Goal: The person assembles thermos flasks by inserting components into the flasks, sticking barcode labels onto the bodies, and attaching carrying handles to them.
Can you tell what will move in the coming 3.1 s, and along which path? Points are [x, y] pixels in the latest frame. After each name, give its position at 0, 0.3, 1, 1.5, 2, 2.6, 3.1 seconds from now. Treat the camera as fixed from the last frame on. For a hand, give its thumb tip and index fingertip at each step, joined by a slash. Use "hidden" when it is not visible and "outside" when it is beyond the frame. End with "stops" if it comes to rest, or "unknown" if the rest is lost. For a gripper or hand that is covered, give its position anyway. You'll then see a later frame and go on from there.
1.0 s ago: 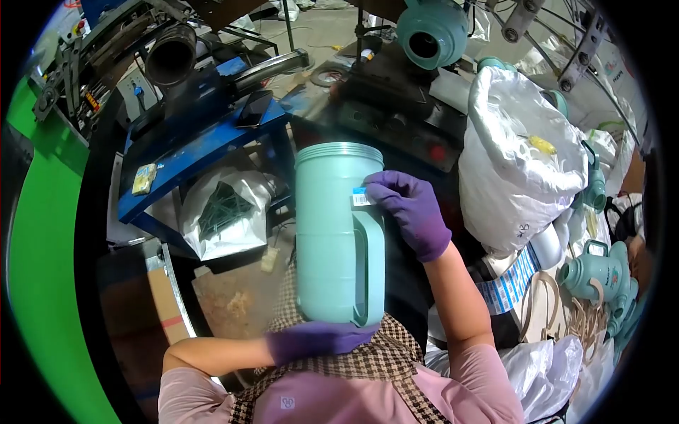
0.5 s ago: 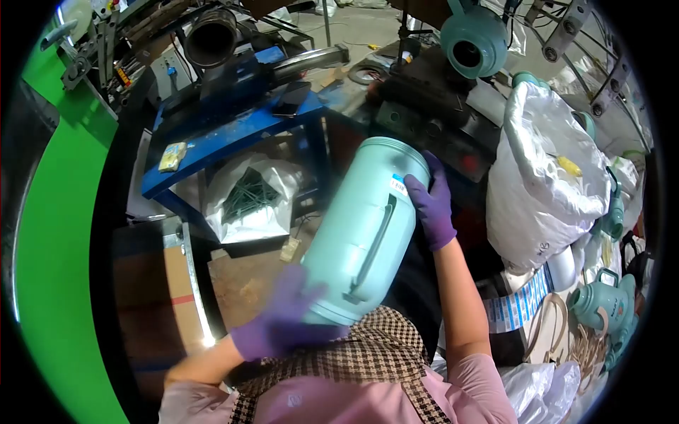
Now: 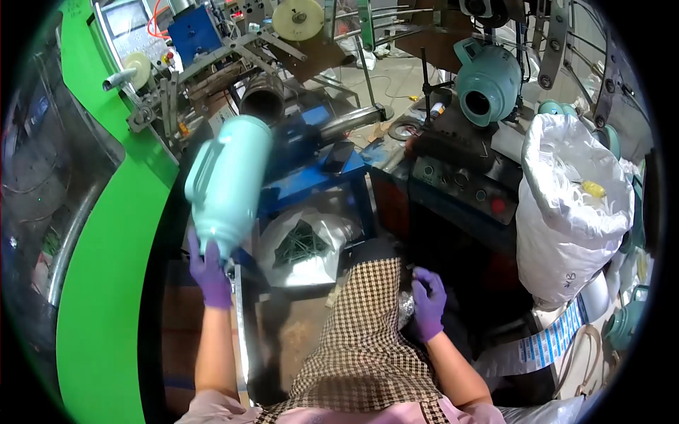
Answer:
mint green thermos flask: [231, 185] [264, 102] [232, 131] stops
mint green thermos flask: [489, 82] [489, 82] [489, 82] [459, 115] [397, 282] [398, 301] [396, 302]
beige curved carrying handle: [589, 329] [589, 329] [589, 329] [589, 329] [592, 330] [448, 169] [431, 152]
left hand: [214, 242]/[202, 227] [276, 140]/[264, 110] [428, 163]/[438, 120] [442, 172]/[430, 143] [390, 196]/[400, 187] [402, 222]/[417, 214] [362, 254]/[376, 251]
right hand: [414, 285]/[415, 274] [402, 309]/[399, 302] [399, 307]/[396, 301] [527, 336]/[532, 323] [601, 348]/[603, 350] [486, 225]/[470, 223] [458, 233]/[455, 220]

